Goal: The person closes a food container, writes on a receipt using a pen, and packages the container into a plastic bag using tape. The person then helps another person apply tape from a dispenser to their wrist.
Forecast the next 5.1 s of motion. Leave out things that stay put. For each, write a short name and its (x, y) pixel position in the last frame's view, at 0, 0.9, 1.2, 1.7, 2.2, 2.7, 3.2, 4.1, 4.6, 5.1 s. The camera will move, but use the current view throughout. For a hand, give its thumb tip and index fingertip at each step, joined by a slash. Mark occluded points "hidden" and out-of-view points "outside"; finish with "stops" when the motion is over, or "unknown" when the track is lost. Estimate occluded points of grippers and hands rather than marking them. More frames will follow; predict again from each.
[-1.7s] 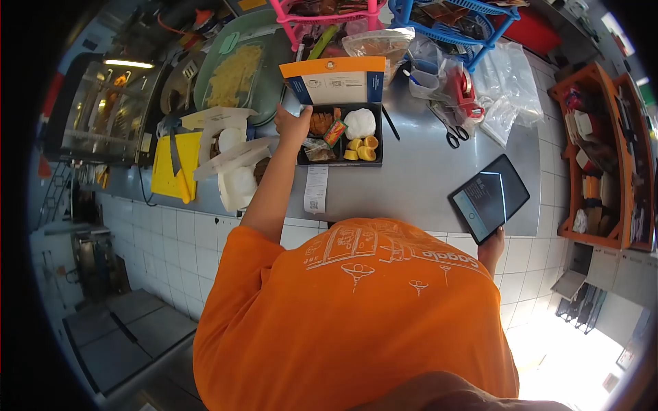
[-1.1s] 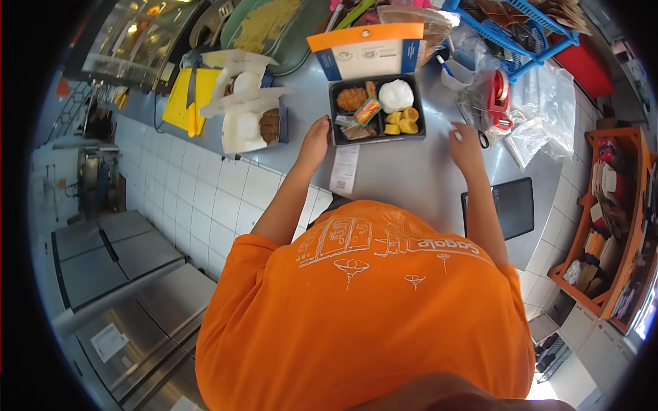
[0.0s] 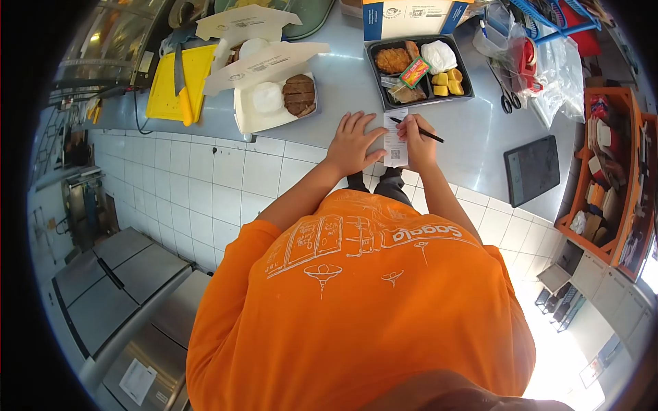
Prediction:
orange Mang Katsu bento box: (417, 62) (417, 62) (417, 62) (417, 62) (417, 62) (417, 58) (422, 72) (412, 64) (420, 84) (419, 85)
black pen: (417, 129) (421, 140) (421, 137) (474, 135) (505, 78) stops
left hand: (384, 152)/(385, 131) (382, 153)/(384, 133) (383, 154)/(385, 133) (383, 153)/(383, 133) (385, 77)/(348, 47) (383, 21)/(354, 9) (381, 54)/(384, 36) (357, 38)/(351, 36) (369, 66)/(364, 56) (380, 57)/(378, 48)
right hand: (408, 117)/(400, 126) (418, 123)/(409, 135) (417, 120)/(410, 132) (465, 121)/(464, 116) (470, 43)/(489, 26) (448, 23)/(465, 13) (472, 52)/(466, 36) (464, 35)/(457, 29) (465, 58)/(465, 57) (466, 56)/(463, 50)

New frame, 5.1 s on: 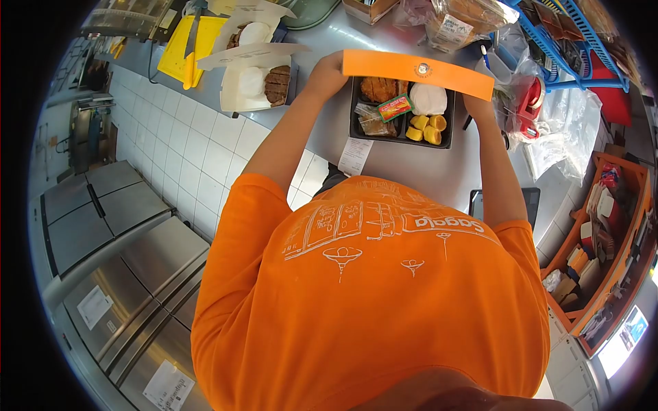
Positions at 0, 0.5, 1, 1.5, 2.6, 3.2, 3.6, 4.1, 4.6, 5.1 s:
orange Mang Katsu bento box: (405, 99) (406, 95) (405, 102) (406, 121) (407, 120) (403, 122) (404, 105) (404, 104) (404, 95) (402, 93)
left hand: (357, 64)/(360, 55) (363, 61)/(361, 54) (364, 67)/(369, 51) (345, 129)/(368, 117) (350, 134)/(356, 146) (348, 140)/(358, 145) (348, 124)/(359, 128) (355, 125)/(350, 133) (358, 120)/(354, 129) (355, 121)/(353, 128)
right hand: (462, 81)/(461, 74) (452, 73)/(455, 72) (460, 81)/(461, 71) (457, 148)/(449, 127) (456, 149)/(447, 160) (454, 159)/(441, 160) (454, 143)/(442, 143) (451, 139)/(450, 141) (432, 120)/(456, 129) (441, 103)/(443, 120)

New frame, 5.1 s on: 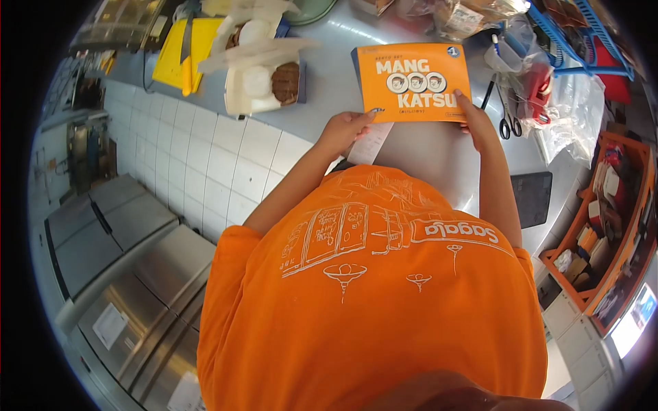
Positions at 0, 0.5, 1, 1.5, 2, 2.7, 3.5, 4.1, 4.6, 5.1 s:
orange Mang Katsu bento box: (413, 83) (417, 76) (395, 32) (414, 16) outside (490, 40) (429, 121) (433, 149) (420, 105) (391, 91)
white paper receipt: (369, 143) (369, 143) (369, 143) (369, 143) (369, 143) (369, 143) (369, 143) (363, 104) (354, 127) (355, 136)
left hand: (372, 115)/(369, 123) (372, 95)/(384, 89) (323, 56)/(345, 45) (328, 36)/(357, 30) outside (397, 13)/(440, 21) (371, 107)/(366, 93) (375, 101)/(368, 94) (365, 105)/(360, 99) (360, 116)/(359, 105)
right hand: (456, 93)/(457, 109) (478, 107)/(457, 114) (549, 107)/(540, 114) (546, 131)/(539, 130) (543, 138)/(535, 137) (500, 88)/(499, 82) (470, 175)/(464, 163) (463, 202)/(460, 192) (454, 155)/(448, 147) (430, 136)/(424, 133)

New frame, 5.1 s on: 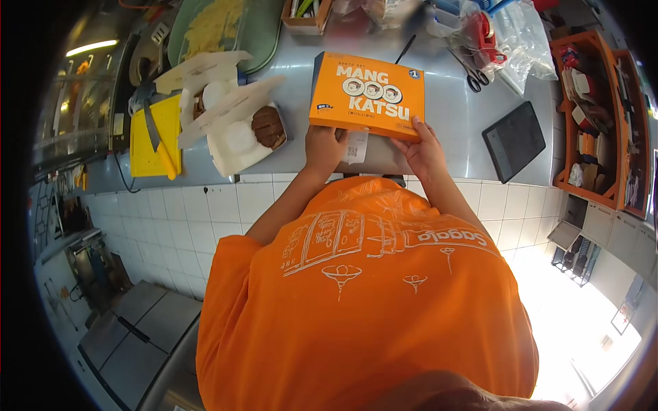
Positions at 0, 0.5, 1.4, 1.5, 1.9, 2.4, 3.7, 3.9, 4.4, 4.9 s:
orange Mang Katsu bento box: (368, 94) (381, 88) (389, 99) stops
pack of clear plastic bags: (522, 43) (522, 43) (522, 43) (522, 43) (531, 27) (533, 30) (528, 29) (528, 29) (527, 21) (511, 16)
left hand: (348, 130)/(342, 119) (349, 132)/(332, 140) (412, 122)/(404, 125) (424, 121)/(417, 124) (445, 123)/(438, 125) (451, 137)/(444, 140) (530, 16)/(523, 11) (534, 10)/(525, 6) outside outside
right hand: (417, 118)/(410, 119) (418, 114)/(424, 115) (556, 56)/(549, 51) (561, 57)/(555, 51) (552, 58)/(549, 48) (541, 67)/(545, 68) (523, 49)/(525, 38) (519, 39)/(524, 31) (524, 27)/(521, 26) (512, 10)/(512, 11)

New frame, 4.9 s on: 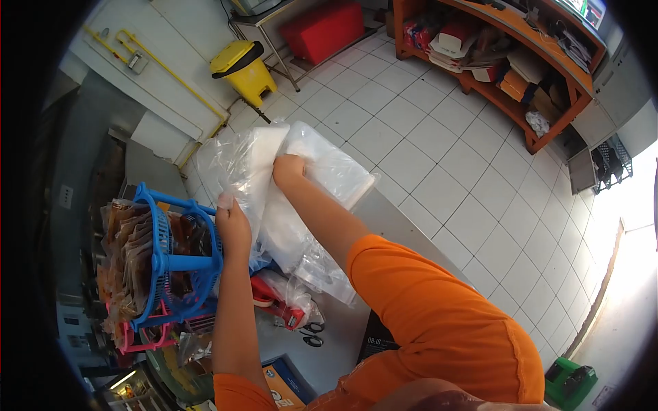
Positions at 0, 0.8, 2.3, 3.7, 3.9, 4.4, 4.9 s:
clear plastic carrier bag: (293, 149) (264, 146) outside outside outside outside outside
pack of clear plastic bags: (283, 190) (296, 199) stops
left hand: (230, 195)/(234, 194) (267, 215)/(265, 206) outside outside outside outside outside
right hand: (280, 175)/(283, 171) (268, 97)/(268, 104) outside outside outside outside outside

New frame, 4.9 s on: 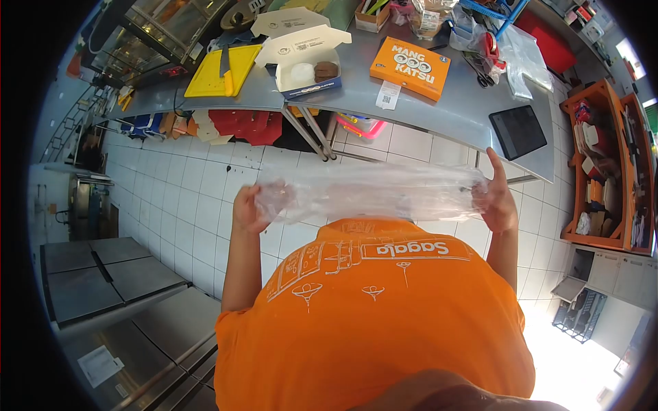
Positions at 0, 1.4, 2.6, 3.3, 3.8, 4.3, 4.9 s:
orange Mang Katsu bento box: (410, 68) (411, 66) (442, 21) outside outside (398, 13) (412, 33)
clear plastic carrier bag: (372, 193) (286, 63) outside outside outside (399, 7) (413, 24)
left hand: (261, 176)/(282, 177) (212, 86)/(233, 80) outside outside outside outside/(404, 4) (391, 9)/(422, 18)
right hand: (484, 194)/(473, 170) (404, 55)/(417, 49) (462, 9)/(439, 10) outside outside (428, 10)/(425, 14) (426, 32)/(418, 38)

